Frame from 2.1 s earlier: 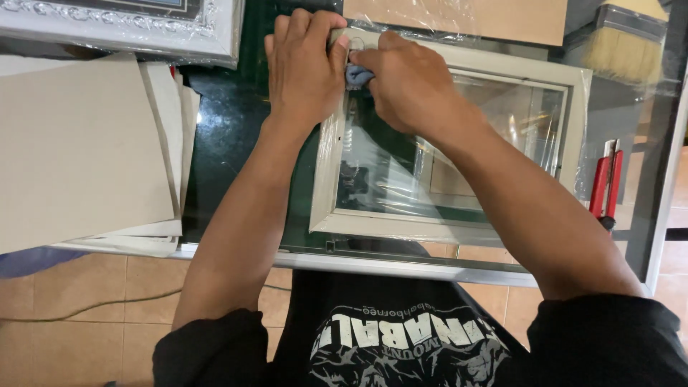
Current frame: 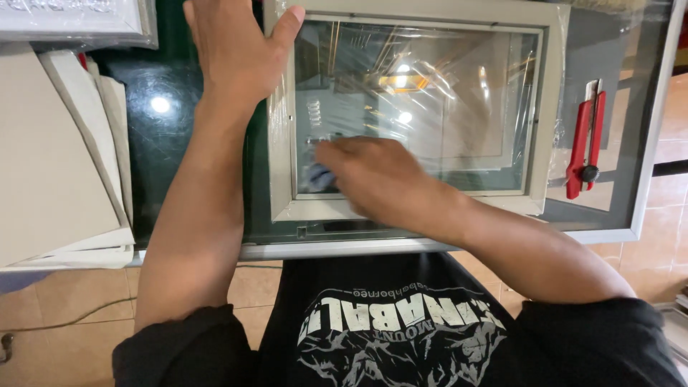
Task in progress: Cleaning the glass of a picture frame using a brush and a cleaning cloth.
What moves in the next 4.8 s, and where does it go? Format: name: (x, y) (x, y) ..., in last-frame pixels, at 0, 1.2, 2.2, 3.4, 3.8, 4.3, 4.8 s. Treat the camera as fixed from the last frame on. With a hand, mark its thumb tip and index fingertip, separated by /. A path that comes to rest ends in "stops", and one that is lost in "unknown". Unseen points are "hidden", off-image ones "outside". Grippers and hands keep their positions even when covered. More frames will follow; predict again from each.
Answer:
blue cleaning cloth: (318, 177) (502, 120) (518, 50) (531, 53) (503, 172) (372, 79) (444, 84)
right hand: (347, 180)/(329, 162) (520, 121)/(499, 105) (518, 73)/(523, 66) (546, 62)/(549, 47) (516, 182)/(522, 158) (394, 95)/(382, 74) (448, 112)/(460, 80)

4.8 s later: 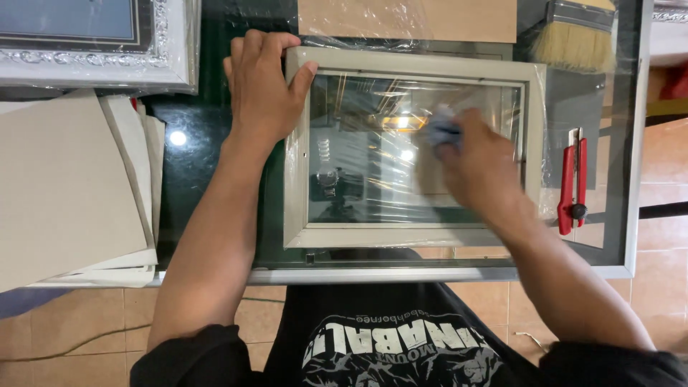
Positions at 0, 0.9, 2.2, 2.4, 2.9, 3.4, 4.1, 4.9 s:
blue cleaning cloth: (443, 128) (320, 149) (495, 101) (492, 130) (497, 156) (398, 208) (465, 211) (438, 189)
right hand: (446, 151)/(456, 125) (335, 162)/(336, 148) (517, 113)/(498, 90) (512, 142)/(495, 115) (515, 171)/(510, 153) (414, 215)/(390, 203) (484, 218)/(463, 205) (456, 199)/(440, 178)

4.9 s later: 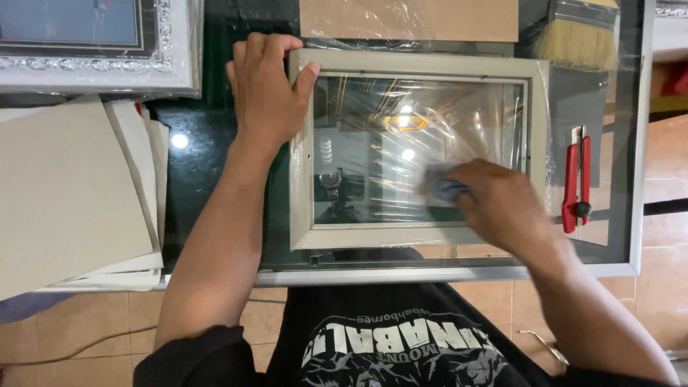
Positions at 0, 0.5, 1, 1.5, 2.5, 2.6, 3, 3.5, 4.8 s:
blue cleaning cloth: (444, 187) (469, 170) (323, 144) (405, 133) (311, 85) (316, 105) (327, 150) (399, 92) (454, 135)
left hand: (312, 67)/(296, 46) (314, 67)/(299, 45) (313, 67)/(297, 45) (311, 67)/(297, 45) (295, 58)/(293, 44) (296, 58)/(293, 44) (304, 63)/(291, 46) (312, 66)/(293, 45) (314, 63)/(297, 44)
right hand: (462, 196)/(446, 175) (476, 174)/(474, 173) (346, 154)/(341, 145) (415, 142)/(412, 139) (336, 88)/(324, 83) (341, 106)/(319, 97) (351, 156)/(332, 142) (421, 101)/(407, 90) (465, 152)/(464, 143)

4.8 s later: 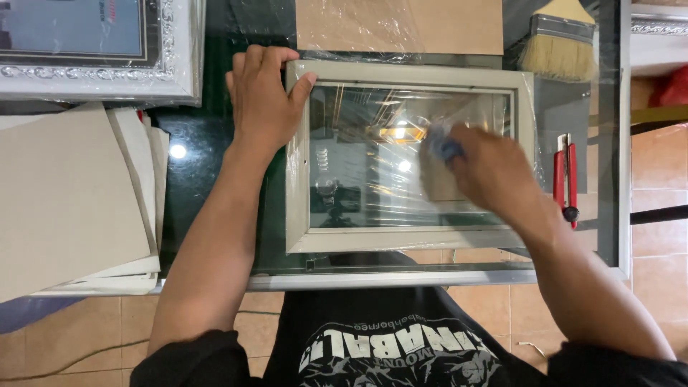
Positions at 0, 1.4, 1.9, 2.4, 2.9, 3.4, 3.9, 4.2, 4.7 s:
blue cleaning cloth: (443, 142) (363, 212) (357, 177) (344, 109) (313, 88) (359, 172) (412, 164) (409, 163) (322, 79)
left hand: (310, 76)/(293, 58) (303, 75)/(286, 57) (305, 76)/(288, 57) (306, 79)/(287, 51) (293, 68)/(288, 55) (305, 73)/(296, 56) (404, 159)/(400, 148) (409, 169)/(395, 152) (311, 95)/(299, 40)
right hand: (453, 157)/(453, 149) (387, 225)/(375, 207) (381, 188)/(372, 175) (368, 120)/(360, 108) (332, 94)/(332, 84) (376, 184)/(370, 172) (419, 157)/(413, 133) (412, 157)/(402, 142) (514, 101)/(524, 92)

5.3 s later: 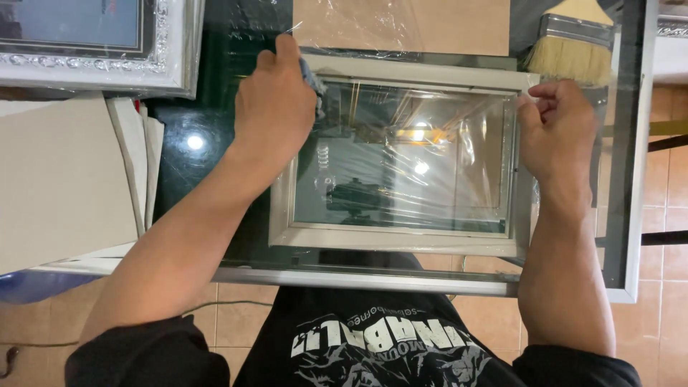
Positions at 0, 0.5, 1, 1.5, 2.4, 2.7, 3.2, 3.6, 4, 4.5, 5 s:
blue cleaning cloth: (312, 84) (348, 113) (378, 137) (393, 121) (333, 127) (408, 122) (517, 114) (504, 213) (375, 211) (395, 179) (512, 135)
left hand: (295, 83)/(287, 58) (411, 102)/(417, 91) (442, 112)/(445, 93) (370, 96)/(370, 83) (317, 99)/(315, 90) (453, 99)/(455, 101) (495, 111)/(494, 109) (491, 203)/(486, 205) (362, 194)/(383, 205) (372, 185)/(388, 157) (298, 44)/(295, 16)
right hand: (525, 103)/(531, 97) (532, 101)/(550, 82) (529, 106)/(539, 87) (526, 103)/(536, 85) (530, 103)/(543, 82) (521, 104)/(535, 87) (529, 108)/(536, 89) (526, 103)/(535, 84) (529, 102)/(539, 82) (406, 207)/(394, 159) (533, 137)/(523, 109)

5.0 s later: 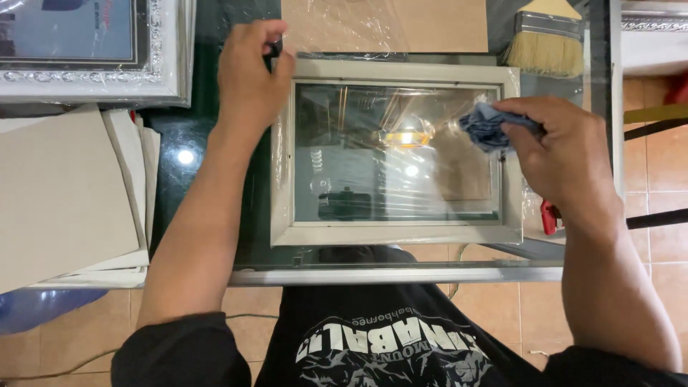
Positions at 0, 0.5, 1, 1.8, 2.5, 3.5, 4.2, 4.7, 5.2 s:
blue cleaning cloth: (491, 127) (328, 151) (449, 102) (320, 203) (310, 145) (479, 104) (392, 113) (311, 140) (328, 134)
left hand: (285, 55)/(281, 29) (291, 62)/(281, 64) (295, 64)/(276, 69) stops
right hand: (511, 128)/(500, 102) (334, 172)/(330, 139) (451, 115)/(456, 96) (335, 219)/(304, 207) (323, 159)/(312, 142) (482, 112)/(481, 94) (404, 125)/(395, 103) (333, 150)/(312, 137) (353, 143)/(329, 133)

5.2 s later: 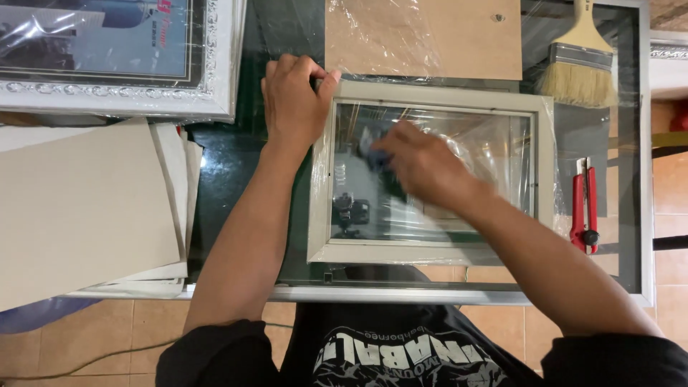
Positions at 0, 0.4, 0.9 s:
blue cleaning cloth: (374, 148) (374, 196) (400, 192)
right hand: (397, 158)/(375, 147) (399, 201)/(374, 194) (424, 200)/(402, 192)

